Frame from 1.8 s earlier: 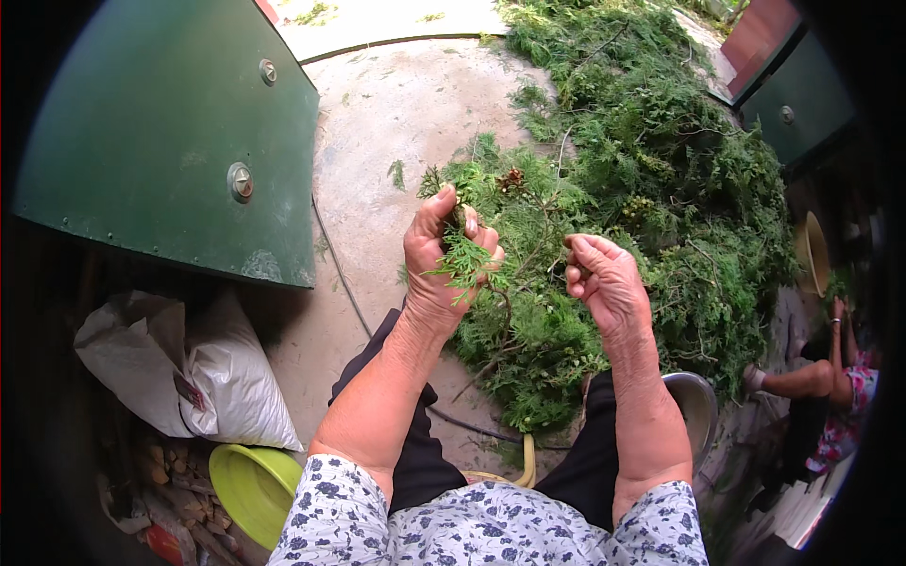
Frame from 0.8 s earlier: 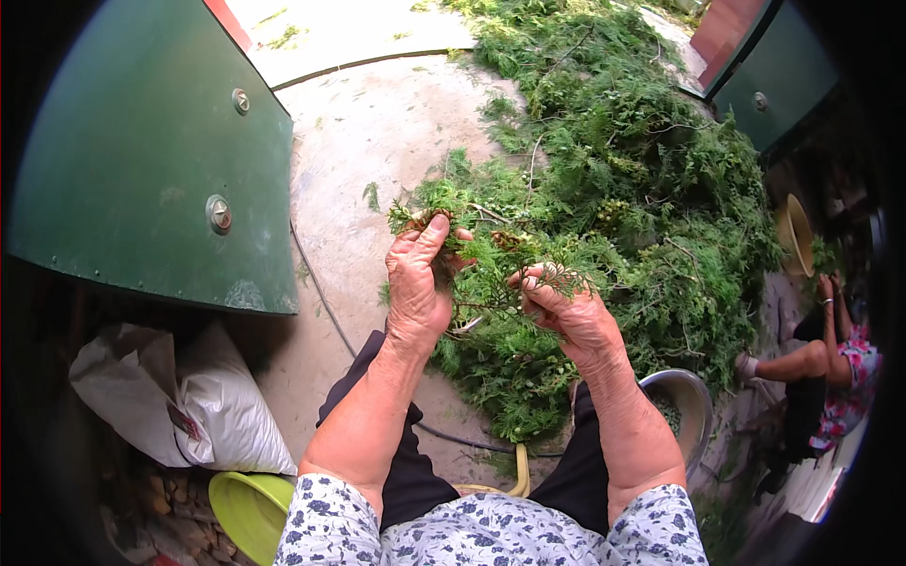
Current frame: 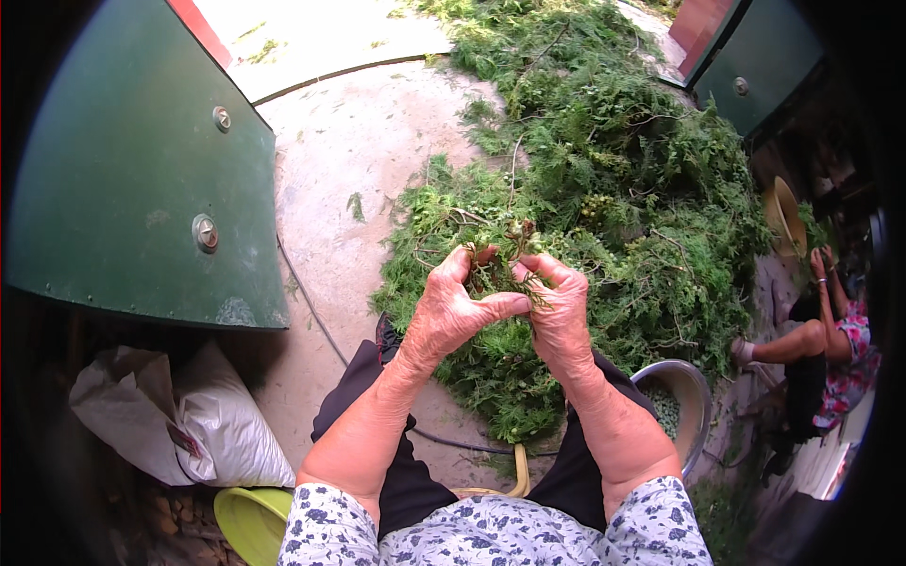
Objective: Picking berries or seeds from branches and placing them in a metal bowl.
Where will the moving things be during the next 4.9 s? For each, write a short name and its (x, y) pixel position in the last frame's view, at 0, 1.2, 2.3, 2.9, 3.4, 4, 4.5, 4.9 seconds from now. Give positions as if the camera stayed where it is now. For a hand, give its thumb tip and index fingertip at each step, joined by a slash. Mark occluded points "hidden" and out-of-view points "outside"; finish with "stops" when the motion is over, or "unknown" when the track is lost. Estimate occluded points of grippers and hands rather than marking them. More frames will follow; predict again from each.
green cypress branch: (503, 262) (488, 251) (485, 259) (483, 291) (493, 274) (502, 285) (470, 319) (437, 295)
handful of green cypress berries: hidden hidden (548, 294) hidden hidden (549, 285) (557, 287) (603, 273)
left hand: (516, 293)/(500, 252) (492, 267)/(491, 272) (493, 273)/(491, 276) (491, 294)/(482, 291) (492, 277)/(492, 272) (502, 268)/(500, 271) (424, 224)/(449, 229) (338, 208)/(362, 211)
right hand: (513, 265)/(510, 262) (526, 254)/(519, 245) (534, 245)/(524, 251) (489, 275)/(489, 254) (501, 270)/(501, 260) (556, 244)/(531, 250) (557, 235)/(543, 247) (613, 224)/(595, 235)

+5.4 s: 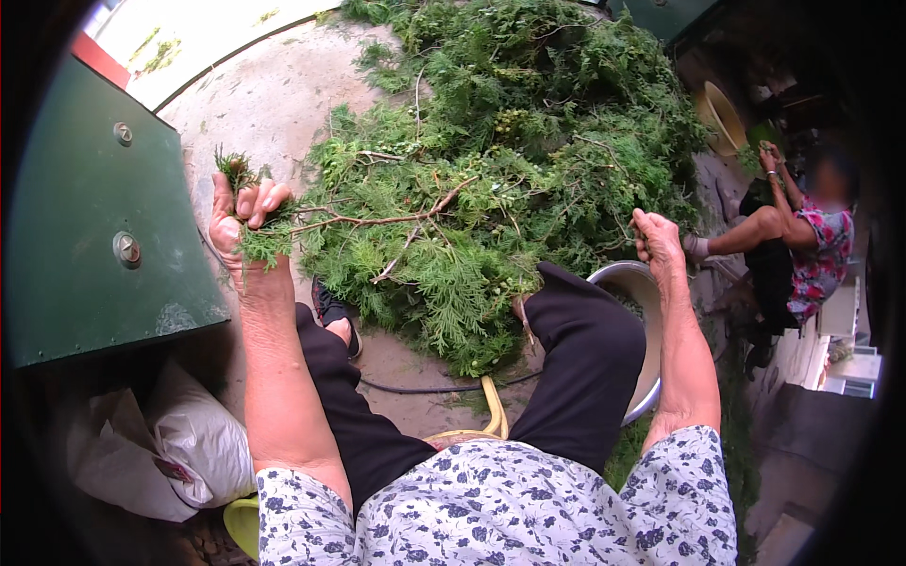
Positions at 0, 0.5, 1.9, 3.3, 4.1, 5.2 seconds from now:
green cypress branch: (333, 224) (359, 232) (462, 350) hidden hidden hidden
green cypress branch: hidden hidden hidden (447, 209) (379, 182) (400, 194)
left hand: (215, 173)/(232, 190) (232, 169)/(243, 201) (207, 214)/(214, 207) (229, 189)/(238, 181) (394, 175)/(388, 170) (399, 182)/(405, 183)
right hand: (636, 212)/(636, 227) (662, 322)/(656, 315) (532, 325)/(532, 318) (451, 208)/(449, 208) (404, 251)/(401, 249) (428, 161)/(416, 149)

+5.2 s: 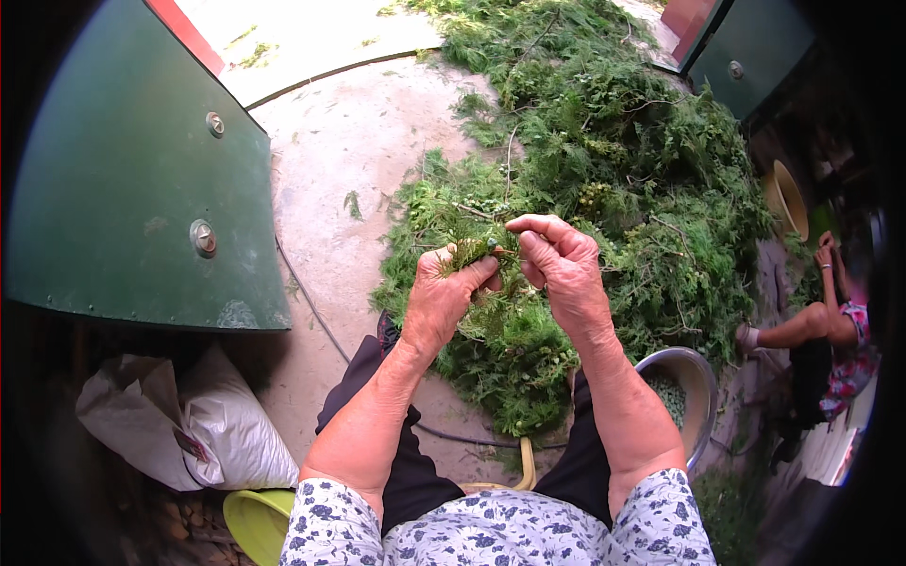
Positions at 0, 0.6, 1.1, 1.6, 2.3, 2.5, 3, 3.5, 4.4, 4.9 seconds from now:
green cypress branch: (493, 269) (497, 279) (491, 260) (496, 267) (494, 267) (495, 268) (500, 269) (502, 283) (507, 290) (500, 301)
left hand: (493, 257)/(498, 259) (490, 253)/(497, 260) (475, 245)/(485, 264) (487, 249)/(487, 242) (502, 261)/(505, 253) (503, 263)/(509, 255) (506, 271)/(512, 261) (511, 263)/(512, 258) (511, 271)/(507, 271) (510, 268)/(509, 264)
right hand: (524, 244)/(514, 230) (546, 222)/(537, 221) (531, 246)/(516, 243) (503, 270)/(504, 266) (510, 254)/(508, 256) (520, 249)/(513, 258) (551, 227)/(533, 233) (532, 248)/(523, 236) (521, 255)/(516, 246) (544, 241)/(538, 243)

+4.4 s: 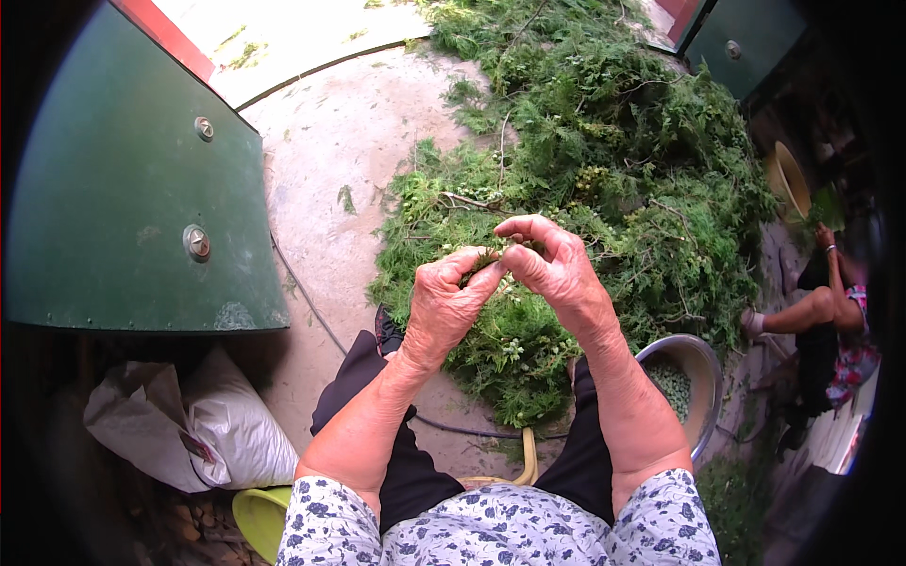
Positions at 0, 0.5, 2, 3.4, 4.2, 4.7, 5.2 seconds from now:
green cypress branch: (495, 283) (489, 294) (459, 312) (454, 294) (463, 302) (481, 277) (482, 301)
left hand: (499, 263)/(496, 263) (498, 260)/(498, 255) (415, 213)/(435, 220) (387, 214)/(401, 224) (451, 247)/(473, 236) (477, 246)/(487, 243) (484, 256)/(486, 255)
right hand: (507, 247)/(504, 237) (532, 230)/(527, 233) (696, 297)/(689, 284) (505, 258)/(505, 261) (522, 240)/(517, 239) (512, 249)/(496, 250) (519, 244)/(511, 236)

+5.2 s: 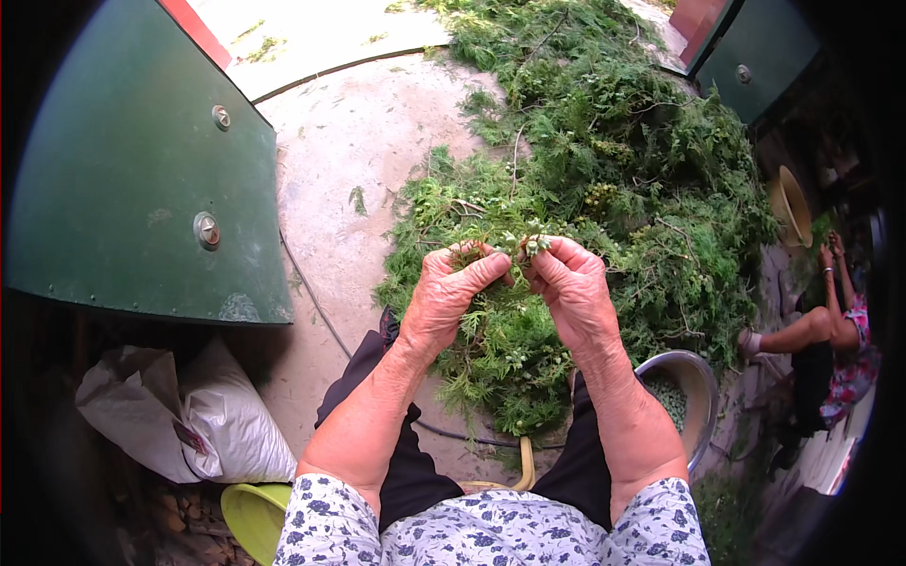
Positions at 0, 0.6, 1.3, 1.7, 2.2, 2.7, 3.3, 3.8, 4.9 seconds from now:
green cypress branch: (498, 304) (496, 313) (498, 318) (502, 319) (505, 336) (498, 328) (495, 327) (500, 327) (413, 318)
handful of green cypress berries: (535, 246) (573, 241) (572, 248) (533, 278) (533, 274) (532, 269) (535, 266) (534, 295) hidden
left hand: (504, 260)/(505, 260) (503, 266)/(499, 262) (497, 260)/(496, 257) (502, 261)/(500, 257) (521, 274)/(521, 273) (514, 275)/(515, 266) (494, 256)/(496, 247) (497, 255)/(500, 245) (359, 236)/(388, 208)
right hand: (537, 251)/(529, 244) (570, 237)/(567, 225) (580, 222)/(569, 225) (540, 239)/(530, 238) (521, 236)/(535, 238) (556, 218)/(515, 239) (551, 226)/(521, 234) (522, 254)/(510, 243) (678, 340)/(671, 332)

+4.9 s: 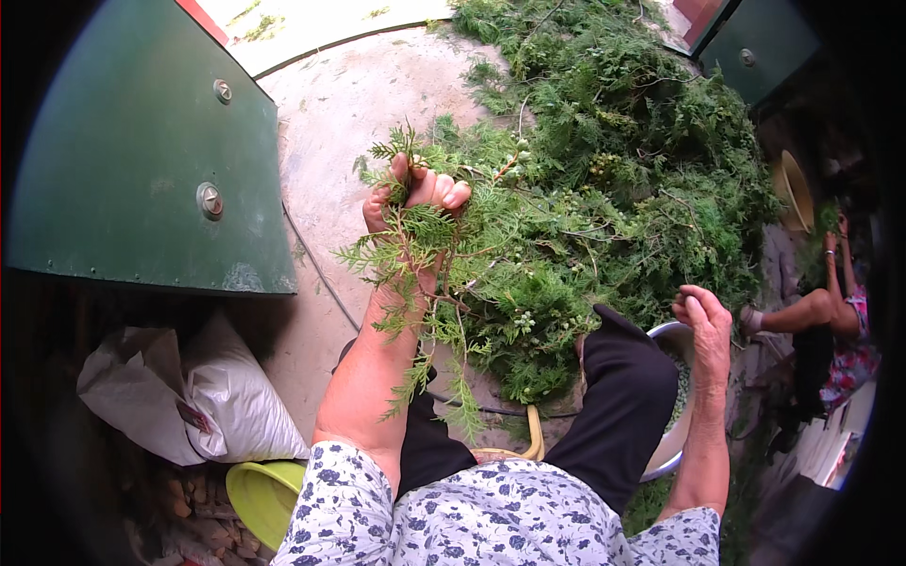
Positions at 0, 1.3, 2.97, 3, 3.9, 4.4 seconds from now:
green cypress branch: (428, 269) (512, 251) (508, 258) (508, 259) (474, 217) (510, 222)
left hand: (371, 187)/(402, 157) (506, 208)/(508, 198) (505, 218)/(514, 225) (507, 220)/(515, 226) (524, 230)/(522, 221) (518, 222)/(517, 210)
right hand: (687, 303)/(680, 295) (509, 233)/(523, 243) (562, 203)/(544, 200) (552, 210)/(540, 204) (534, 227)/(532, 201) (583, 184)/(567, 186)

